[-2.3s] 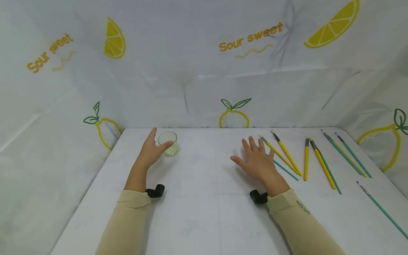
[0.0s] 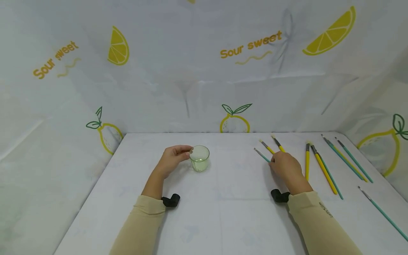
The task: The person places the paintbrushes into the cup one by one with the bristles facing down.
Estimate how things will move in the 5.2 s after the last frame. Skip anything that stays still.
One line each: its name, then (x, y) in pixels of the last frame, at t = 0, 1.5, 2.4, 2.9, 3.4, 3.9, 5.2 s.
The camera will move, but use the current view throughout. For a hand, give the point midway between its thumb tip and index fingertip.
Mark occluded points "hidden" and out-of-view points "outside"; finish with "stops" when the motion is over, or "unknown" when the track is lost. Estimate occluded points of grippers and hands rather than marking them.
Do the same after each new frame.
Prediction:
thin green paintbrush: (270, 162) (230, 132) (204, 144) stops
right hand: (277, 166) (237, 131) (209, 143) (208, 146) (208, 145) (237, 136) (280, 156)

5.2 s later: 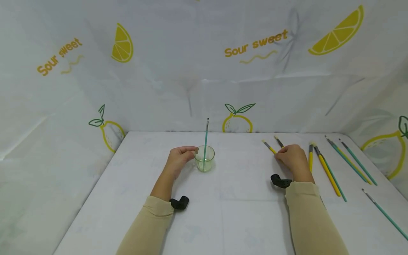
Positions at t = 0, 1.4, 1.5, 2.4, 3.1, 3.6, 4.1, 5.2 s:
slim yellow paintbrush: (279, 156) (254, 144) (247, 144) (215, 136) (209, 143) (207, 143) stops
right hand: (283, 157) (258, 138) (253, 137) (222, 131) (214, 141) (211, 142) stops

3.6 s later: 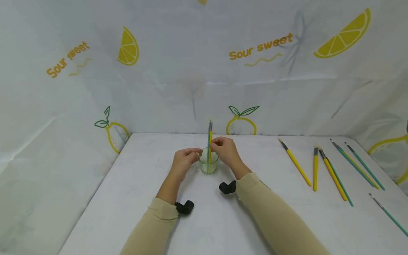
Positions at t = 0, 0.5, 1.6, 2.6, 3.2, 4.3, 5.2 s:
thick yellow paintbrush: (295, 161) (295, 161) (295, 161) (295, 161) (289, 162) (280, 152) (229, 129)
right hand: (215, 144) (214, 146) (215, 146) (291, 149) (299, 162) (285, 151) (239, 129)

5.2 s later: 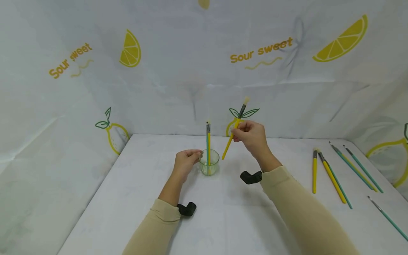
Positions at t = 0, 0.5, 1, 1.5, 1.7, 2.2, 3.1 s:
thick yellow paintbrush: (235, 129) (221, 139) (218, 144) (215, 145) (214, 145) stops
right hand: (239, 130) (225, 141) (221, 143) (218, 144) (217, 144) (216, 149) (215, 152)

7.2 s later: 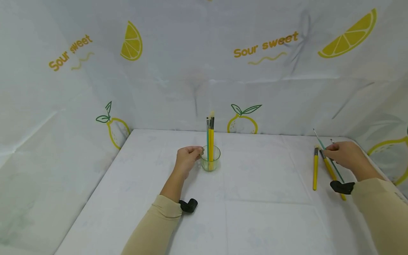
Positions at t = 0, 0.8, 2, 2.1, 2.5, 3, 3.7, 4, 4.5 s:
thin green paintbrush: (328, 155) (283, 135) (227, 128) (228, 126) (221, 131) (216, 140) (214, 142) stops
right hand: (333, 156) (287, 134) (230, 128) (231, 127) (225, 131) (220, 141) stops

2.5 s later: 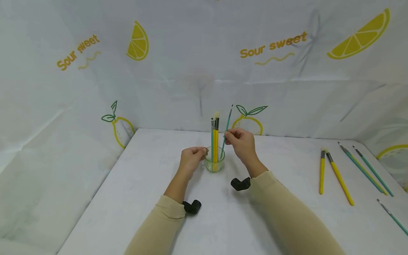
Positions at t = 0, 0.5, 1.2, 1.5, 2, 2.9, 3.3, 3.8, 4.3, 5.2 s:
thin green paintbrush: (226, 132) (221, 141) (218, 143) stops
thick yellow paintbrush: (340, 179) (340, 179) (340, 179) (340, 179) (340, 179) (340, 179) (340, 179) (340, 179) (339, 178) (337, 168)
right hand: (230, 133) (224, 142) (223, 145) (223, 145) (223, 145) (299, 141) (331, 146) (347, 168) (345, 176) (344, 166)

